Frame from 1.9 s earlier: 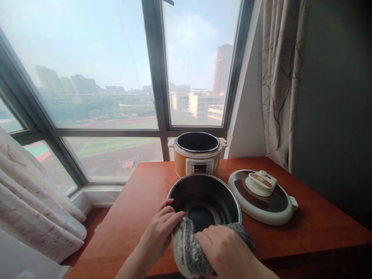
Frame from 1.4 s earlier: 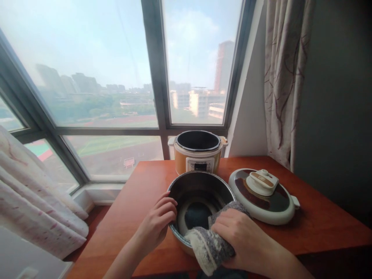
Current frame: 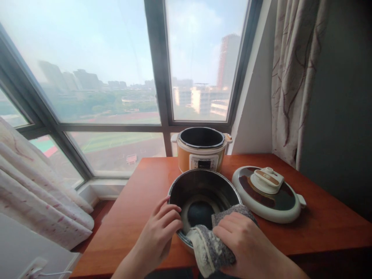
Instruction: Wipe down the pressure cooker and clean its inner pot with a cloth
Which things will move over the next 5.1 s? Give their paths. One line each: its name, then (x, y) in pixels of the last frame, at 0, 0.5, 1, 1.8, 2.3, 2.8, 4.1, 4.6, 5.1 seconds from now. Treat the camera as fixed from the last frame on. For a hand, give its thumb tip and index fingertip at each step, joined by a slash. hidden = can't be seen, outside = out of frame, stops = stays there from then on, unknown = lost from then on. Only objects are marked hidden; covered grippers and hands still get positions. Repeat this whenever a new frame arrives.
gray and cream cloth: (219, 240) (209, 246) (213, 236) (212, 244) (218, 238) (213, 240) (217, 238) (223, 236) (223, 237)
left hand: (174, 227)/(183, 233) (178, 230)/(182, 237) (165, 204)/(168, 217) (181, 232)/(185, 244) (162, 206)/(175, 204) (183, 240)/(190, 247) (187, 236)/(196, 239) (170, 216)/(175, 228) (182, 238)/(188, 247)
right hand: (217, 262)/(219, 247) (193, 270)/(202, 250) (214, 256)/(218, 240) (205, 267)/(210, 248) (222, 264)/(224, 244) (200, 261)/(206, 244) (206, 236)/(204, 241) (225, 262)/(226, 242) (222, 260)/(225, 244)

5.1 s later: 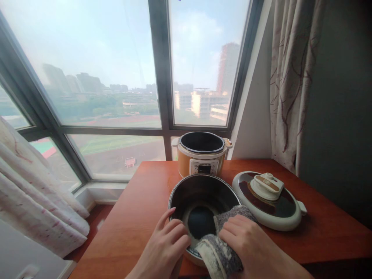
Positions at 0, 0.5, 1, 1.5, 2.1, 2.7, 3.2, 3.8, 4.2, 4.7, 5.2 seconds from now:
gray and cream cloth: (224, 244) (222, 245) (228, 235) (227, 246) (227, 245) (226, 244) (221, 251) (226, 244) (225, 249) (222, 247) (231, 232)
left hand: (183, 244)/(189, 254) (193, 244)/(196, 254) (176, 222)/(179, 238) (192, 249)/(199, 255) (181, 225)/(186, 239) (186, 241)/(195, 249) (185, 245)/(190, 259) (170, 227)/(178, 234) (192, 251)/(196, 264) (185, 239)/(185, 254) (179, 233)/(184, 244)
right hand: (223, 268)/(226, 252) (202, 270)/(214, 251) (233, 264)/(229, 239) (219, 264)/(224, 252) (228, 275)/(229, 248) (223, 264)/(225, 251) (216, 252)/(218, 258) (227, 269)/(229, 253) (221, 252)/(222, 257) (220, 269)/(225, 252) (234, 251)/(232, 238)

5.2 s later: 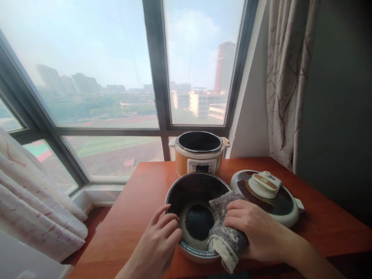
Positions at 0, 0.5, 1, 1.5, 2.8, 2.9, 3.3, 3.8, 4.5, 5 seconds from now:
black metal inner pot: (201, 216) (208, 217) (202, 219) (201, 217) (200, 222) (200, 222) (201, 223) (203, 222) (203, 220) (206, 222)
gray and cream cloth: (229, 232) (220, 250) (229, 234) (222, 245) (231, 233) (235, 233) (233, 226) (211, 219) (221, 212) (227, 225)
left hand: (176, 235)/(181, 246) (191, 248)/(195, 261) (168, 226)/(173, 242) (192, 250)/(197, 261) (193, 246)/(208, 255) (210, 250)/(226, 244) (234, 223)/(229, 201) (216, 209)/(219, 201) (241, 217)/(232, 194) unknown
right hand: (232, 251)/(230, 238) (212, 250)/(215, 256) (236, 258)/(230, 240) (211, 263)/(214, 245) (253, 216)/(239, 209) (254, 217)/(243, 216) (236, 193)/(229, 188) (231, 193)/(226, 184) (238, 202)/(234, 193) (240, 200)/(236, 196)

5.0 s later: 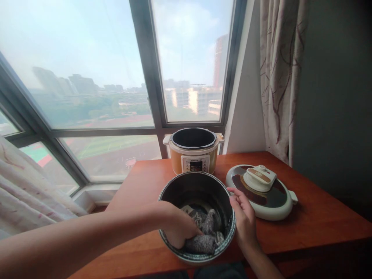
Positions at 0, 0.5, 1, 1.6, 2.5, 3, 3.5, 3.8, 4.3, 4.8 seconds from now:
black metal inner pot: (197, 217) (198, 227) (199, 233) (192, 222) (195, 221) (190, 216) (198, 215) (198, 215) (197, 215) (196, 211)
gray and cream cloth: (218, 219) (223, 235) (217, 232) (214, 221) (212, 227) (209, 228) (207, 229) (207, 228) (215, 220) (215, 210)
right hand: (231, 195)/(228, 190) (229, 193)/(226, 188) (225, 191)/(221, 185) (221, 186)/(222, 183) (234, 213)/(236, 200) (224, 199)/(221, 190) (221, 180)/(219, 177) (228, 186)/(225, 184) (233, 209)/(229, 199) (230, 199)/(227, 191)

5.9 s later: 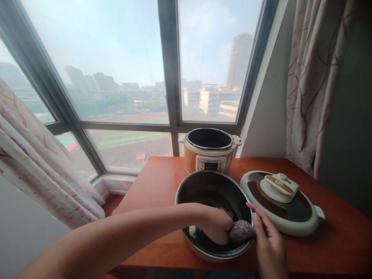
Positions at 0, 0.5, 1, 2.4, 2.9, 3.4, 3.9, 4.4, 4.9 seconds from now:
black metal inner pot: (214, 215) (213, 218) (220, 214) (211, 216) (216, 214) (217, 213) (211, 227) (214, 221) (216, 216)
gray and cream cloth: (235, 232) (227, 220) hidden hidden (217, 229) (221, 229) (225, 226) (236, 233) (219, 231)
left hand: (224, 243)/(223, 243) (236, 212)/(237, 210) unknown
right hand: (253, 214)/(248, 206) (254, 210)/(252, 200) (254, 193)/(251, 188) (251, 213)/(248, 201) (248, 193)/(246, 183) (255, 216)/(252, 202) (252, 219)/(246, 205) (251, 205)/(250, 194) (251, 194)/(246, 189)

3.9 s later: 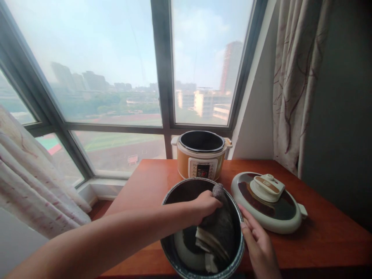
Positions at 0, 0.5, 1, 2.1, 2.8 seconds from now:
black metal inner pot: (202, 229) (205, 223) (207, 218) (205, 216) (209, 215)
gray and cream cloth: (216, 228) (226, 234) (210, 233) (226, 217) (203, 228)
left hand: (224, 211)/(224, 209) (209, 245)/(218, 240) (191, 235)/(200, 241) (220, 226)/(226, 222) (182, 225)/(186, 226)
right hand: (241, 220)/(236, 206) (240, 206)/(240, 195) (241, 195)/(237, 190) (244, 212)/(241, 199) (238, 193)/(235, 188)

